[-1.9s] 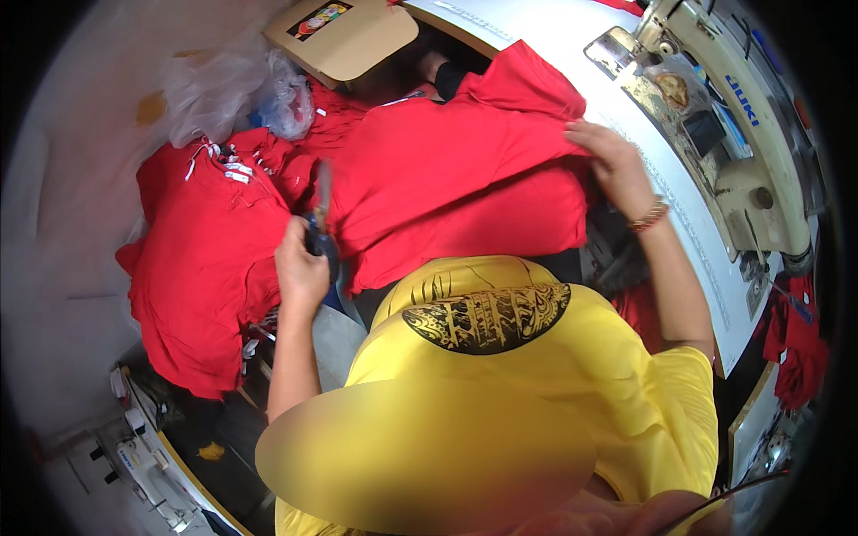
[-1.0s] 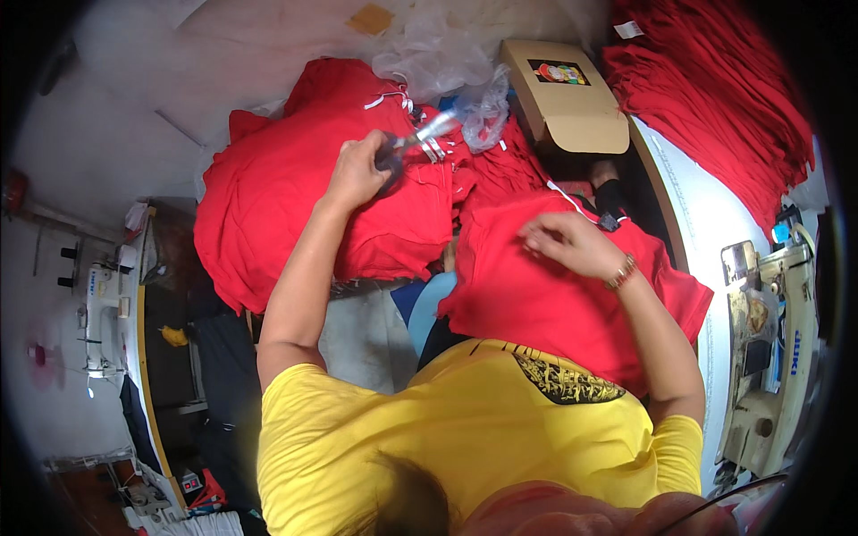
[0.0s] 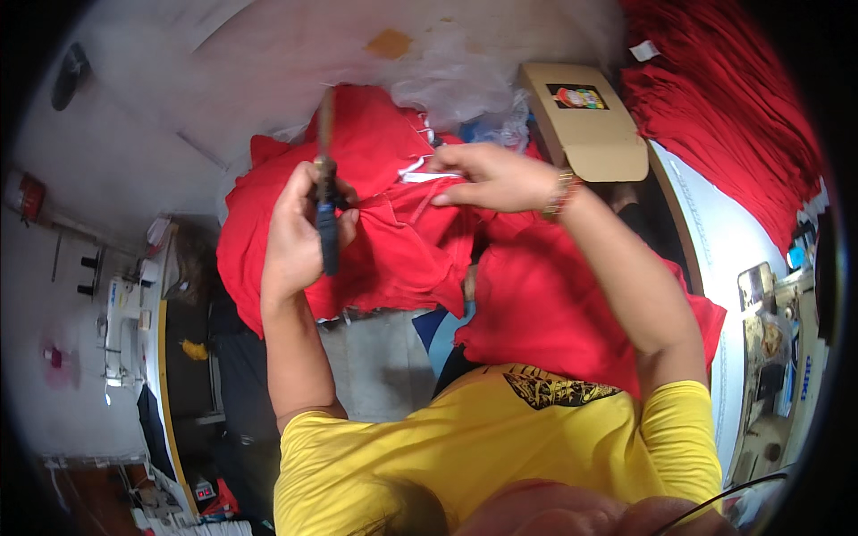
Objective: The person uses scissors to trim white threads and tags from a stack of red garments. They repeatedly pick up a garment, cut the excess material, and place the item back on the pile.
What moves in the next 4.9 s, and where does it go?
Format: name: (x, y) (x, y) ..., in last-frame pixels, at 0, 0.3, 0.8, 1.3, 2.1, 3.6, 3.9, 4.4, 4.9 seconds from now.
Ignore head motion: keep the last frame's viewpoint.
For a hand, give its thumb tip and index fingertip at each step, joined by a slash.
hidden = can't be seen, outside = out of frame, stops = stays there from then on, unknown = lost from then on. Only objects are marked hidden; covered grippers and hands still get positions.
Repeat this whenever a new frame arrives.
black-handled scissors: (326, 181) (521, 230) (552, 242) (564, 268) (560, 274) (497, 233) (474, 211) (563, 217) (550, 235)
red T-shirt: (369, 241) (523, 306) (533, 330) (510, 325) (530, 326) (512, 328) (513, 321) (543, 321) (535, 322)
left hand: (360, 215)/(341, 194) (547, 266)/(543, 234) (581, 292)/(569, 265) (583, 323)/(574, 295) (582, 326)/(573, 288) (553, 279)/(531, 247) (539, 274)/(517, 232) (601, 274)/(582, 240) (591, 282)/(575, 244)
right hand: (441, 206)/(441, 193) (652, 289)/(646, 278) (615, 301)/(609, 293) (596, 328)/(598, 323) (609, 252)/(604, 256) (576, 295)/(578, 274) (584, 300)/(589, 278) (606, 292)/(616, 270) (608, 291)/(613, 279)

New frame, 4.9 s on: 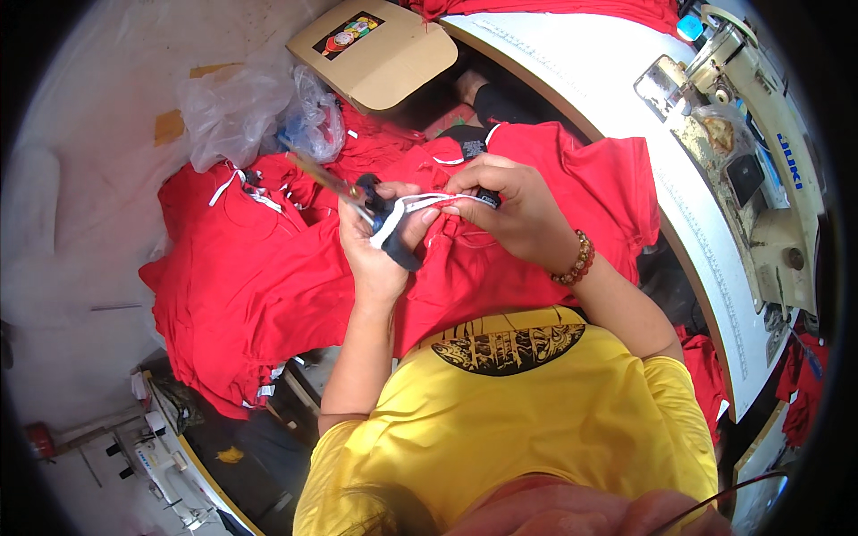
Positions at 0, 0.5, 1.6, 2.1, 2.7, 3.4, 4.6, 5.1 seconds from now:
black-handled scissors: (357, 198) (359, 223) (387, 177) (340, 180) (413, 253) (417, 256) (340, 250) (52, 209)
red T-shirt: (422, 275) (421, 282) (428, 268) (425, 264) (429, 261) (430, 268) (401, 285) (331, 142)
left hand: (433, 211)/(390, 187) (430, 219)/(390, 207) (442, 191)/(410, 181) (397, 215)/(390, 192) (396, 315)/(386, 278) (398, 307)/(387, 275) (407, 272)/(378, 237) (100, 201)/(85, 191)
right hand: (456, 210)/(456, 193) (461, 216)/(451, 202) (462, 193)/(458, 187) (466, 177)/(460, 178) (470, 189)/(459, 186) (470, 201)/(458, 198) (403, 284)/(382, 217) outside

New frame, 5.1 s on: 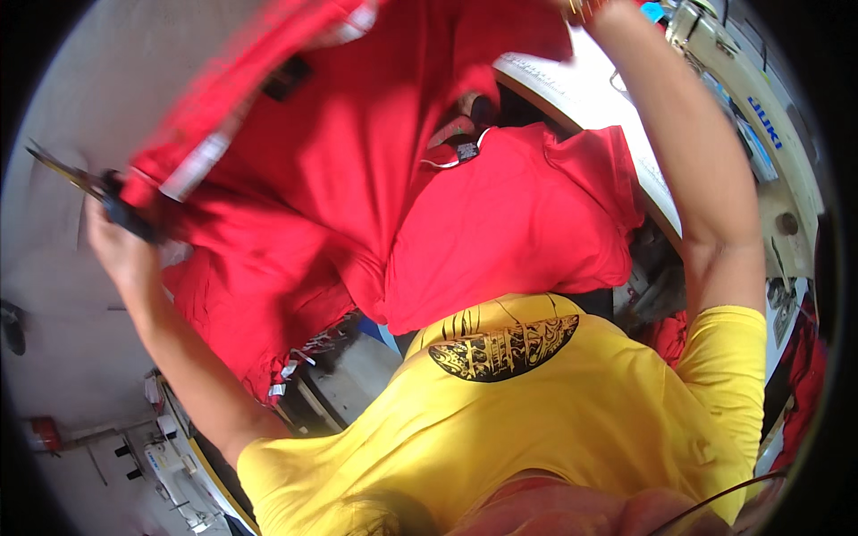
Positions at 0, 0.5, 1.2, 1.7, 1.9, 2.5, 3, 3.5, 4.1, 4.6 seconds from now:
black-handled scissors: (94, 188) (77, 350) (360, 197) (278, 197) (282, 186) (112, 279) (387, 133) (377, 164) (366, 153) (376, 149)
red T-shirt: (342, 141) (233, 94) (445, 207) (499, 122) stops
red T-shirt: (235, 308) (235, 308) (235, 308) (235, 308) (221, 249) (231, 247) (445, 150) (434, 162) (419, 171) (421, 180)
left hand: (140, 186)/(125, 178) (67, 292)/(60, 293) (359, 220)/(351, 214) (287, 215)/(274, 214) (285, 209)/(272, 204) (146, 277)/(130, 259) (411, 149)/(397, 140) (417, 180)/(397, 170) (422, 165)/(398, 154) (427, 168)/(406, 159)

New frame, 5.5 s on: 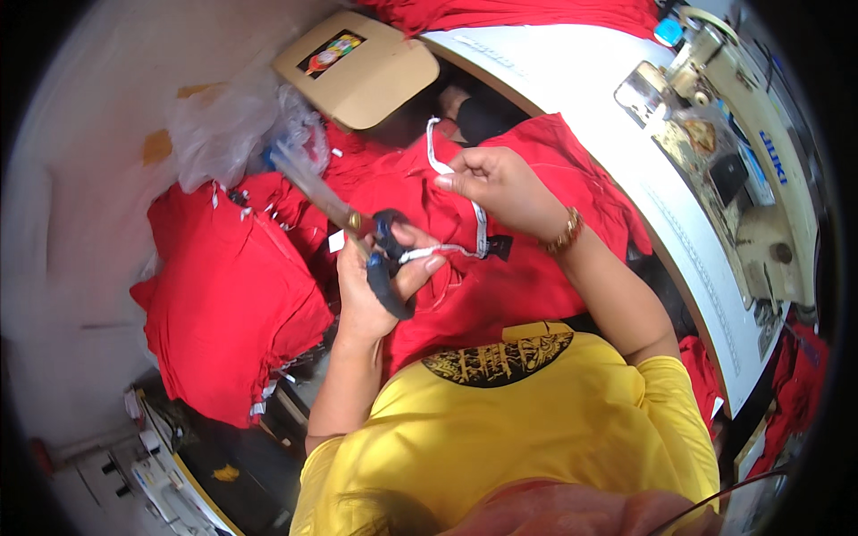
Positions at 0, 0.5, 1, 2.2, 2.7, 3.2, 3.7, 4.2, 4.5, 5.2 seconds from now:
black-handled scissors: (354, 225) (338, 235) (336, 264) (302, 227) (342, 193) (367, 184) (366, 188) (332, 201) (389, 272) (420, 258)
red T-shirt: (463, 281) (443, 301) (446, 297) (442, 304) (453, 282) (459, 289) (465, 284) (454, 275) (455, 271) (461, 280)
left hand: (439, 254)/(407, 234) (414, 244)/(379, 227) (415, 249)/(375, 239) (382, 231)/(339, 222) (416, 218)/(378, 200) (438, 214)/(409, 201) (436, 208)/(405, 195) (389, 229)/(378, 214) (391, 320)/(384, 291) (405, 310)/(394, 289)
right hand: (443, 177)/(446, 178) (435, 235)/(415, 210) (437, 236)/(418, 200) (444, 247)/(438, 230) (492, 224)/(486, 170) (448, 235)/(436, 206) (453, 219)/(451, 212) (468, 196)/(458, 193) (466, 195)/(455, 193) (460, 210)/(452, 208)

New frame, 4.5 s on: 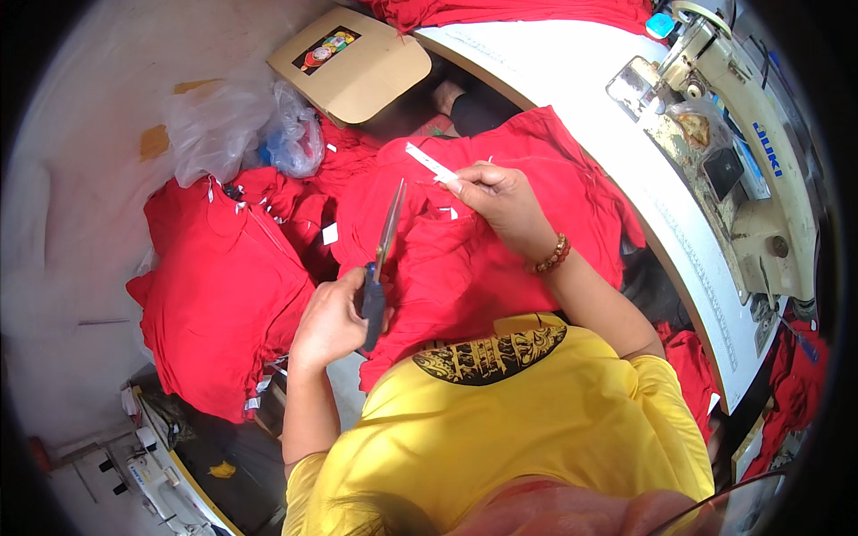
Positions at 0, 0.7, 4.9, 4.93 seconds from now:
black-handled scissors: (379, 265) (409, 250) (313, 68) (323, 76)
red T-shirt: (442, 261) (450, 269) (505, 86) (505, 86)
red T-shirt: (221, 295) (221, 295) (365, 91) (379, 101)
left hand: (382, 313)/(374, 285) (395, 302)/(383, 282) (342, 105)/(320, 88) (351, 110)/(329, 97)
right hand: (454, 187)/(443, 185) (448, 202)/(439, 200) (405, 95)/(400, 92) (405, 107)/(403, 98)

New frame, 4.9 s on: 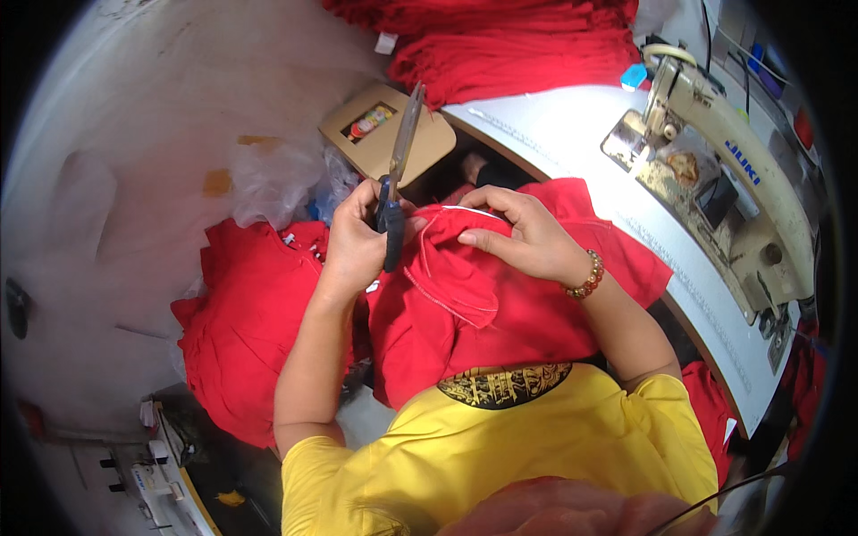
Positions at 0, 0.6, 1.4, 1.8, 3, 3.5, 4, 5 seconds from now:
black-handled scissors: (394, 181) (397, 223) (401, 295) (386, 285) (399, 271) (385, 282) (393, 311) (422, 213)
red T-shirt: (469, 297) (484, 291) (503, 294) stops
left hand: (420, 221)/(399, 203) (446, 242)/(426, 239) (449, 307)/(426, 292) (453, 320)/(429, 300) (450, 291)/(424, 271) (447, 289)/(420, 276) (448, 287)/(420, 278) (462, 246)/(441, 236)
right hand: (472, 228)/(469, 214) (469, 239)/(468, 232) (526, 262)/(527, 252) (497, 267)/(497, 263) (468, 277)/(458, 265) (465, 291)/(451, 269) (473, 285)/(456, 266) (472, 270)/(470, 223)

